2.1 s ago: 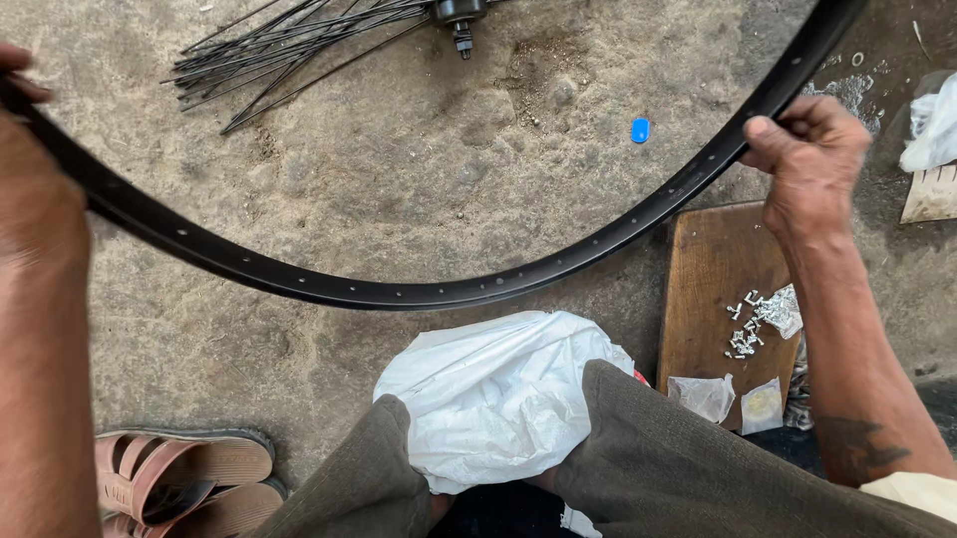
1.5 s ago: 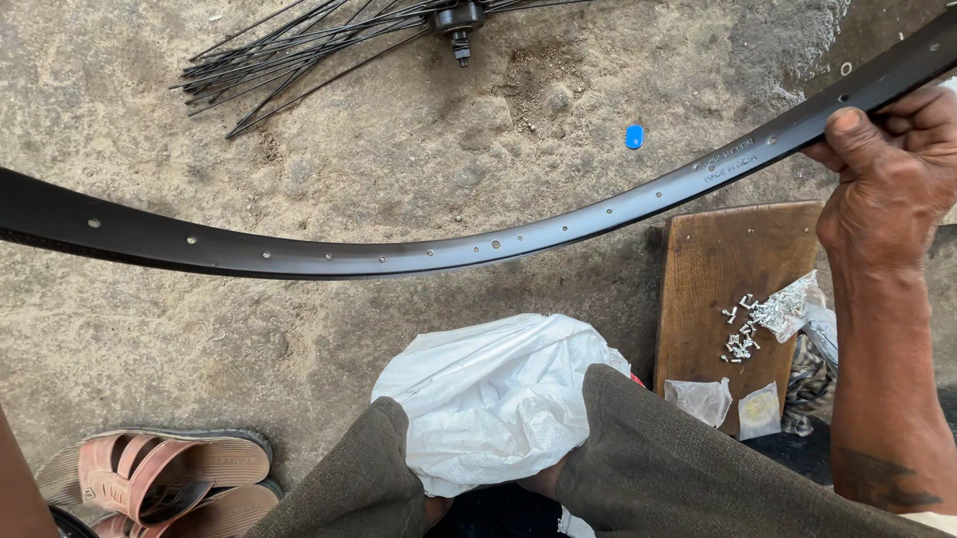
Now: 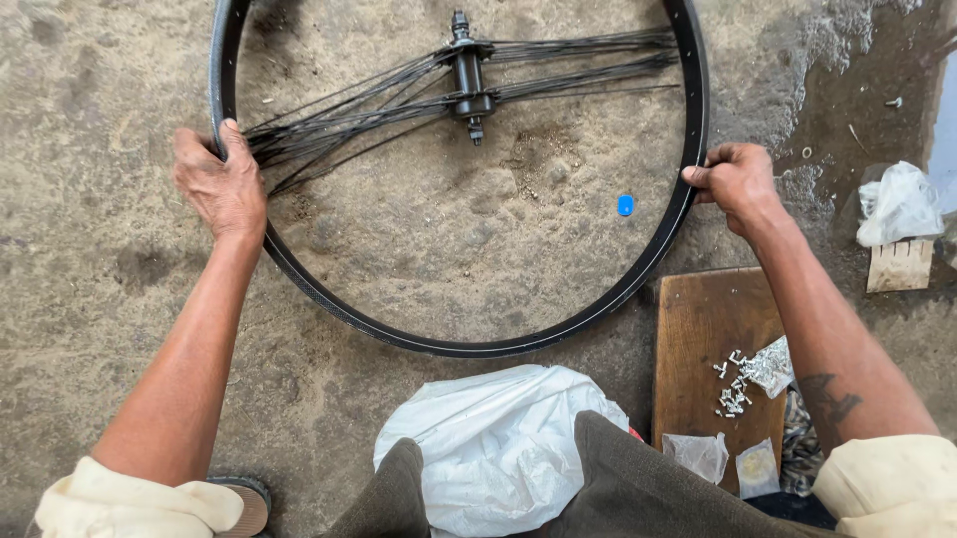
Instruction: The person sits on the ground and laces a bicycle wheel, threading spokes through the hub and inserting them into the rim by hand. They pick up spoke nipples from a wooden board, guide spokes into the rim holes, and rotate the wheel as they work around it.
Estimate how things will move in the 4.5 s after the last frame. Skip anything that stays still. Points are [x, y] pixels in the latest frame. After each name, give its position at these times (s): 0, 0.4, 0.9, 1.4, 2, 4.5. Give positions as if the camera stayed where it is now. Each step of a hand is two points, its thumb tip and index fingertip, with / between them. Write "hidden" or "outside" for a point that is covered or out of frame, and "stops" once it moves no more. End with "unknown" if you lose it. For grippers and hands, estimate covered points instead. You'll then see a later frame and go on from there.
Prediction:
black wheel hub with spokes: [468, 76] [468, 76] [468, 76] [465, 92] [466, 109] [480, 107]
left hand: [227, 123]/[210, 151] [237, 135]/[208, 142] [348, 166]/[330, 102] [350, 163]/[336, 133] [351, 167]/[336, 143] outside
right hand: [688, 171]/[692, 165] [681, 154]/[707, 119] [586, 116]/[567, 23] [595, 98]/[594, 62] [603, 78]/[600, 68] [503, 252]/[509, 210]

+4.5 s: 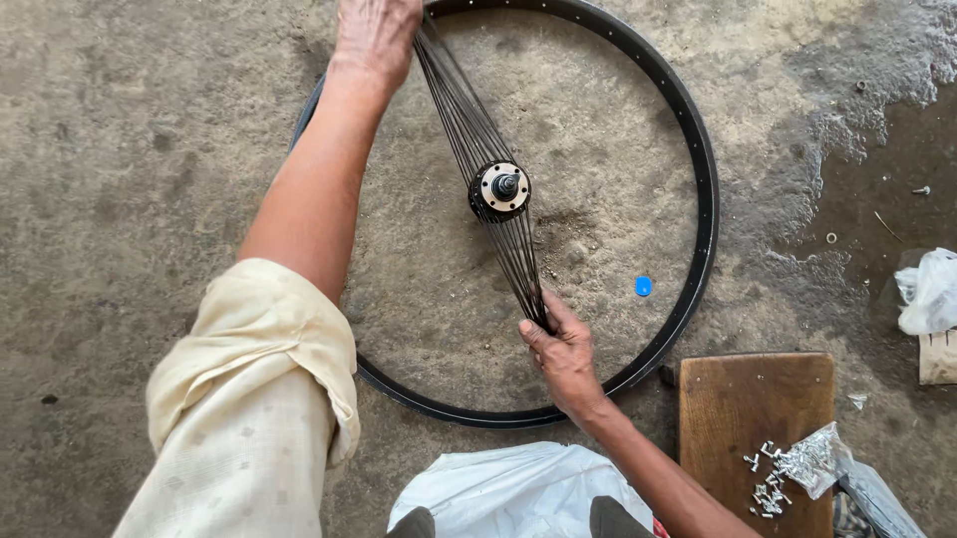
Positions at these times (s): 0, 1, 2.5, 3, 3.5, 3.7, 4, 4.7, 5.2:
left hand: [385, 21]/[400, 4] [498, 238]/[489, 227] [505, 237]/[494, 223] [506, 228]/[495, 226] [504, 227]/[493, 224] [506, 226]/[493, 223] [509, 225]/[498, 221] [506, 232]/[496, 226] [504, 232]/[493, 228]
right hand: [519, 324]/[527, 283] [504, 334]/[505, 297] [527, 298]/[526, 290] [521, 229]/[528, 190] [531, 218]/[525, 195] [530, 219]/[530, 202] [521, 224]/[523, 199] [516, 218]/[524, 183] [521, 234]/[515, 208]

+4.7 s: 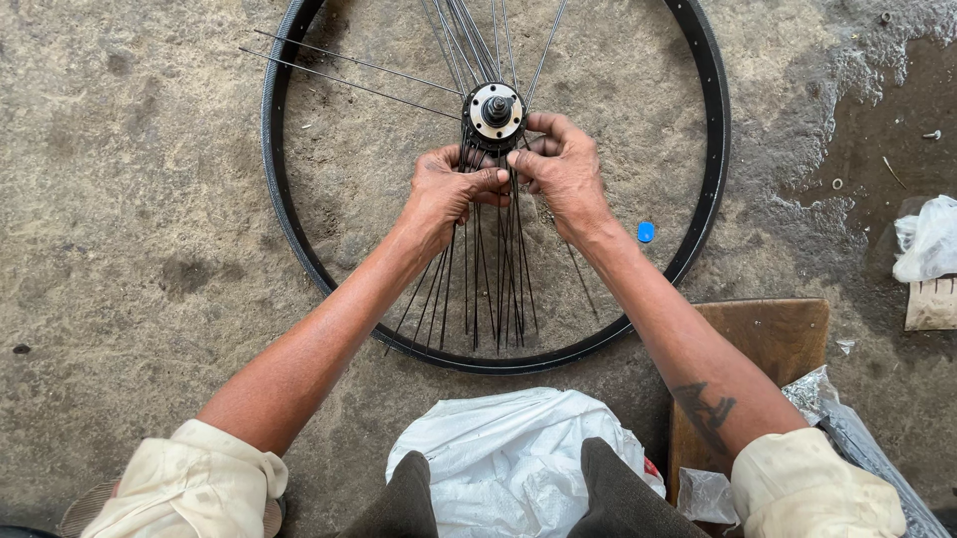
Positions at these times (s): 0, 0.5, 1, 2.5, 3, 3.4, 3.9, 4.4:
left hand: [503, 173]/[492, 166] [500, 172]/[489, 168] [475, 162]/[475, 166] [456, 143]/[458, 140] [461, 156]/[466, 142] [374, 156]/[385, 161] [485, 169]/[487, 169] [504, 171]/[514, 166]
right hand: [514, 157]/[523, 119] [519, 174]/[512, 146] [496, 191]/[496, 163] [531, 220]/[525, 203] [532, 275]/[530, 252] [545, 270]/[542, 247] [531, 278]/[528, 253] [533, 251]/[542, 223]

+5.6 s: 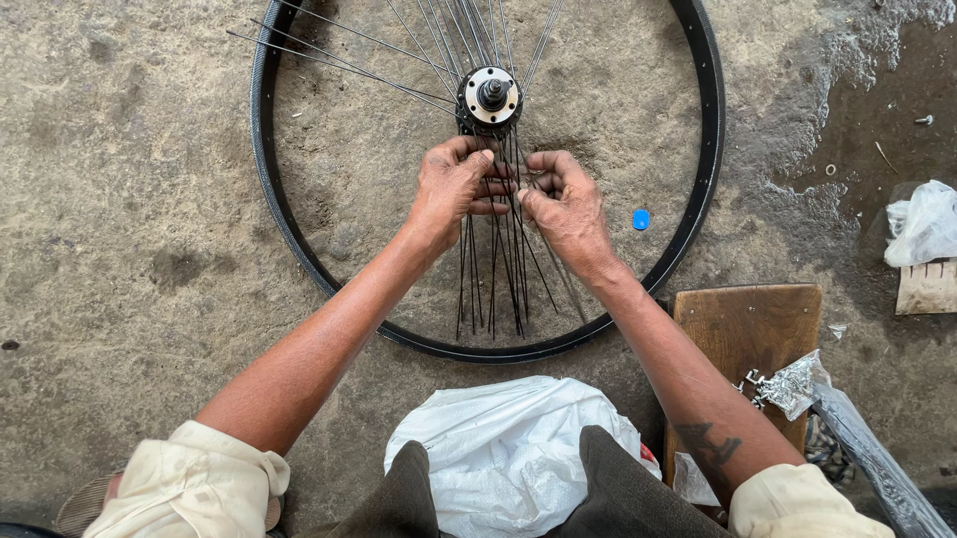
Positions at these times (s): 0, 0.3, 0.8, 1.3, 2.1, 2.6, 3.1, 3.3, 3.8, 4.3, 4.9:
black wheel hub with spokes: [489, 100] [487, 98] [494, 98] [486, 98] [492, 92] [486, 131] [501, 228] [500, 228] [501, 220] [499, 218] [498, 212]
left hand: [485, 151]/[496, 146] [481, 148]/[480, 146] [480, 148]/[478, 150] [481, 182]/[476, 175] [413, 182]/[407, 176] [507, 208]/[508, 215] [509, 214]/[512, 219] stops
right hand: [528, 195]/[531, 164] [577, 161]/[569, 132] [527, 205]/[527, 176] [525, 209]/[519, 183] [540, 202]/[530, 175] [524, 208]/[514, 185] [522, 212]/[518, 196] [521, 213]/[517, 196] [524, 217]/[519, 196] [522, 216]/[516, 193] [522, 211]/[513, 191]

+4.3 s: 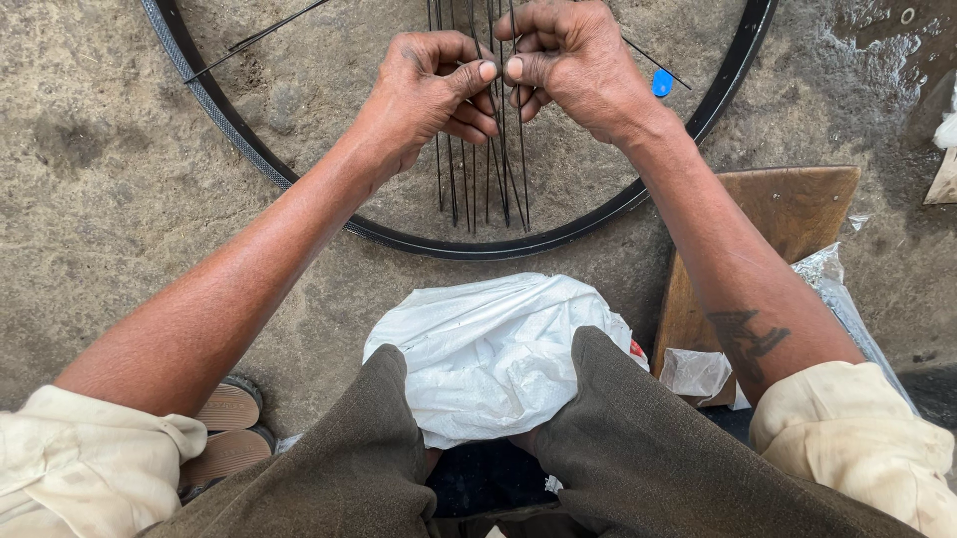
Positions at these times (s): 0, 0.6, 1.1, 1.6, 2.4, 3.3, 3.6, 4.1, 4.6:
black wheel hub with spokes: [478, 67] [477, 59] [474, 47] [471, 58] [486, 44] [491, 61] [499, 66] [505, 63] [499, 70]
left hand: [488, 65]/[493, 79] [487, 62]/[492, 77] [485, 64]/[492, 77] [483, 106]/[487, 112] [540, 117]/[536, 124] [534, 133]/[543, 94] stops
right hand: [507, 64]/[500, 32] [507, 58]/[496, 29] [509, 57]/[497, 28] [505, 65]/[495, 40] [511, 58]/[510, 37] [702, 271]/[694, 251] [654, 302]/[639, 289] [666, 246]/[647, 237] [653, 264]/[632, 252]

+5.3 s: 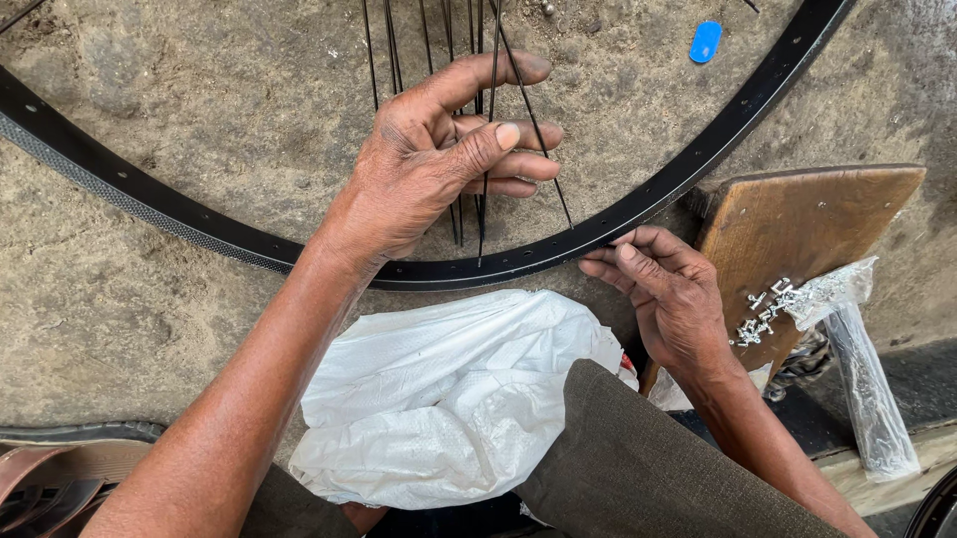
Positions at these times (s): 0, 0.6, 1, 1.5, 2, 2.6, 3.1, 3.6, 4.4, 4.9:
black bicycle wheel rim: [459, 273] [460, 277] [462, 276] [462, 270] [453, 270] [443, 267] [448, 284] [403, 333] [387, 333] [435, 332]
black wheel hub with spokes: [464, 30] [464, 29] [461, 21] [462, 8] [446, 14] [442, 11] outside outside outside outside
left hand: [513, 132]/[536, 68] [521, 130]/[542, 64] [520, 131]/[547, 69] [530, 124]/[557, 57] [521, 135]/[558, 61] [518, 138]/[564, 59] [535, 157]/[558, 83] [609, 238]/[555, 255] [644, 251]/[616, 244] [677, 248]/[661, 256]
right hand: [628, 250]/[613, 241] [624, 260]/[607, 248] [623, 262]/[604, 253] [635, 256]/[612, 243] [639, 251]/[613, 241] [628, 251]/[608, 238] [628, 260]/[610, 254] [638, 293]/[620, 296] [695, 358]/[686, 342] [754, 379]/[799, 363]

